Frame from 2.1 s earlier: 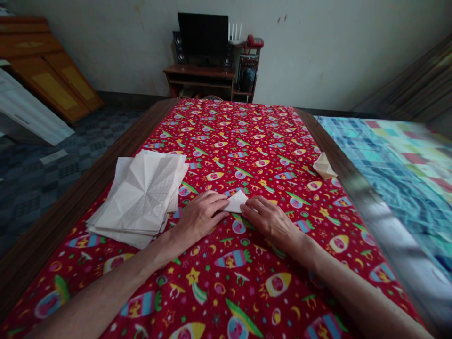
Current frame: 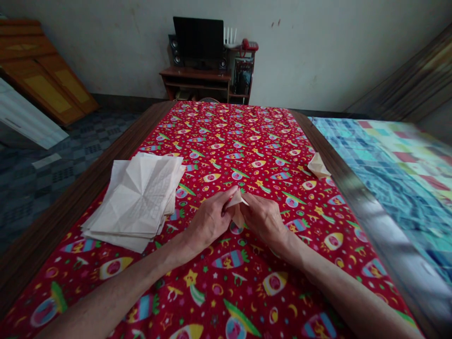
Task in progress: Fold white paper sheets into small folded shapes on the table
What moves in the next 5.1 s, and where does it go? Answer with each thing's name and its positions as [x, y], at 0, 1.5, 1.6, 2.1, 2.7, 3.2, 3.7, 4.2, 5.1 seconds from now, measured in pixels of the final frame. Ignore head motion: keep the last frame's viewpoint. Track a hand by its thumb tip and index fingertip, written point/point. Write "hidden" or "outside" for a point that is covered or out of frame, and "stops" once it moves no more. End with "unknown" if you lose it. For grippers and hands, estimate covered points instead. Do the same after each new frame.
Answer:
left hand: [232, 205]/[241, 189] [227, 214]/[234, 207] [228, 218]/[233, 214] [229, 219]/[234, 213] [227, 216]/[231, 214] [226, 216]/[229, 216] [227, 212]/[226, 215] [228, 205]/[224, 208] [227, 205]/[228, 201]
right hand: [244, 205]/[241, 207] [249, 212]/[244, 210] [249, 213]/[244, 209] [250, 222]/[241, 213] [250, 223]/[245, 221] [246, 225]/[238, 219] [247, 220]/[244, 223] [246, 207]/[250, 214] [246, 206]/[250, 212]

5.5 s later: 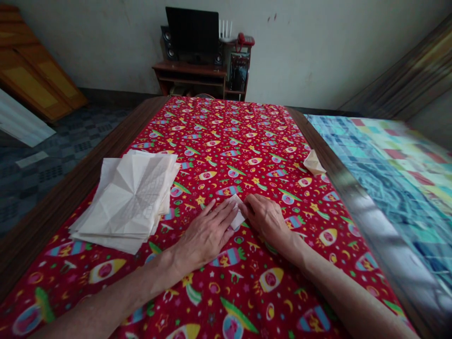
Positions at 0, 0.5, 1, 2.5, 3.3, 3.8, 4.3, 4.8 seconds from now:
small folded white paper: [236, 212] [235, 211] [232, 211] [234, 208] [229, 214] [229, 214] [228, 206] [227, 205]
left hand: [233, 231]/[242, 212] [229, 230]/[238, 212] [214, 213]/[219, 206] [228, 201]/[224, 178] [223, 205]/[230, 186] [217, 223]/[228, 213] [218, 218]/[221, 217] [218, 206]/[213, 211]
right hand: [243, 203]/[247, 208] [259, 239]/[243, 218] [251, 225]/[244, 222] [240, 202]/[237, 211] [247, 209]/[243, 208] [242, 221]/[237, 216] [238, 214]/[234, 215] [237, 207]/[240, 212]

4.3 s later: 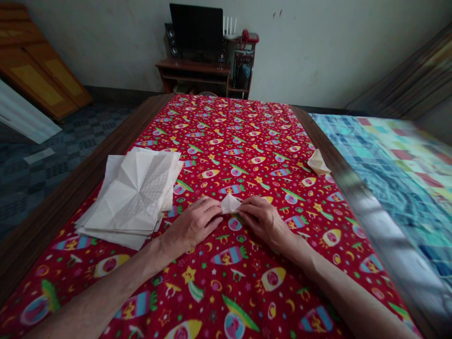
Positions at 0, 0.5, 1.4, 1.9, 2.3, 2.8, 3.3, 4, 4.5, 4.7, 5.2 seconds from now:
small folded white paper: [230, 204] [229, 204] [232, 202] [231, 202] [230, 202] [227, 203] [226, 199] [233, 199] [233, 203] [233, 208] [236, 213]
left hand: [220, 216]/[224, 215] [221, 204]/[216, 210] [228, 230]/[239, 208] [230, 229]/[239, 209] [217, 227]/[225, 208] [214, 207]/[223, 196] [223, 207]/[226, 190] [227, 207]/[236, 185] [229, 203]/[239, 187] [224, 206]/[237, 187] [231, 217]/[239, 206]
right hand: [241, 213]/[237, 214] [240, 206]/[243, 211] [239, 204]/[244, 210] [238, 221]/[229, 212] [249, 231]/[235, 215] [232, 210]/[233, 209] [234, 207]/[233, 206] [239, 204]/[239, 209] [237, 206]/[238, 206] [238, 207]/[240, 210] [244, 216]/[239, 210]

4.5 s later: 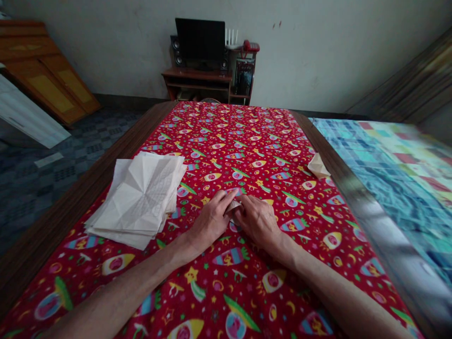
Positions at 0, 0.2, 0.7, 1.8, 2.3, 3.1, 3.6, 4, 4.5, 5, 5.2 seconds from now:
small folded white paper: [234, 205] [234, 211] [237, 215] [235, 213] [238, 217] [240, 224] [240, 221] [242, 216] [236, 217] stops
left hand: [231, 206]/[240, 190] [226, 208]/[238, 190] [232, 219]/[240, 208] [231, 218]/[239, 210] [230, 223]/[241, 213] [236, 213]/[234, 220] [227, 203]/[230, 209] [237, 221]/[237, 213] [228, 222]/[230, 221] [228, 216]/[228, 219] [228, 214]/[226, 218]
right hand: [238, 208]/[239, 209] [240, 210]/[241, 213] [245, 219]/[240, 212] [243, 215]/[240, 215] [250, 222]/[243, 216] [254, 219]/[242, 215] [254, 217]/[244, 215] [252, 213]/[246, 209] [249, 223]/[242, 221] [245, 219]/[245, 223] [244, 216]/[246, 221]

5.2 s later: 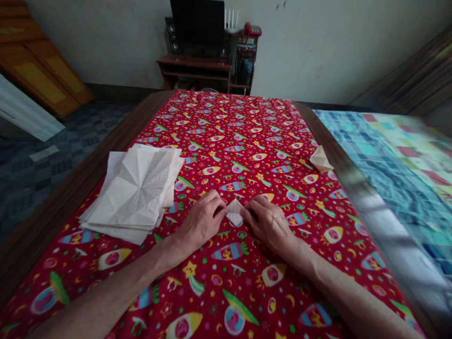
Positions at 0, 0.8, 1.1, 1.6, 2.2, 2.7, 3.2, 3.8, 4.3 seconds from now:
small folded white paper: [235, 212] [234, 212] [235, 204] [230, 203] [229, 203] stops
left hand: [228, 208]/[226, 212] [225, 207]/[220, 209] [235, 213]/[226, 212] [224, 204]/[225, 203] [224, 206]/[224, 207] [223, 203]/[221, 208] [224, 202]/[217, 207] [223, 206]/[214, 203] [227, 199]/[223, 200]

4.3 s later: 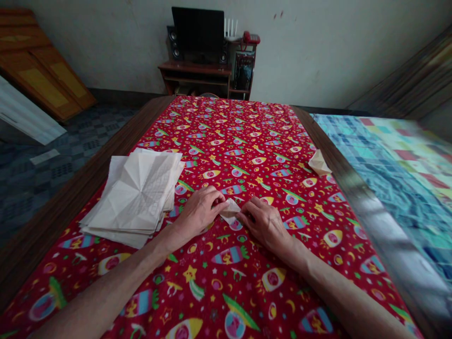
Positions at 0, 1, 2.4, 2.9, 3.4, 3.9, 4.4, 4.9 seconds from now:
small folded white paper: [230, 211] [234, 206] [234, 203] [235, 206] [233, 204] [235, 202] [231, 206] [236, 211]
left hand: [227, 203]/[223, 204] [222, 195]/[220, 199] [236, 228]/[242, 208] [222, 224]/[231, 208] [215, 207]/[221, 193] [225, 202]/[228, 184] [225, 200]/[223, 175] [225, 204]/[231, 182]
right hand: [239, 214]/[244, 218] [249, 200]/[248, 206] [243, 226]/[234, 209] [247, 236]/[241, 213] [253, 219]/[247, 208] [253, 214]/[252, 217] [240, 223]/[241, 224] [242, 207]/[243, 216]

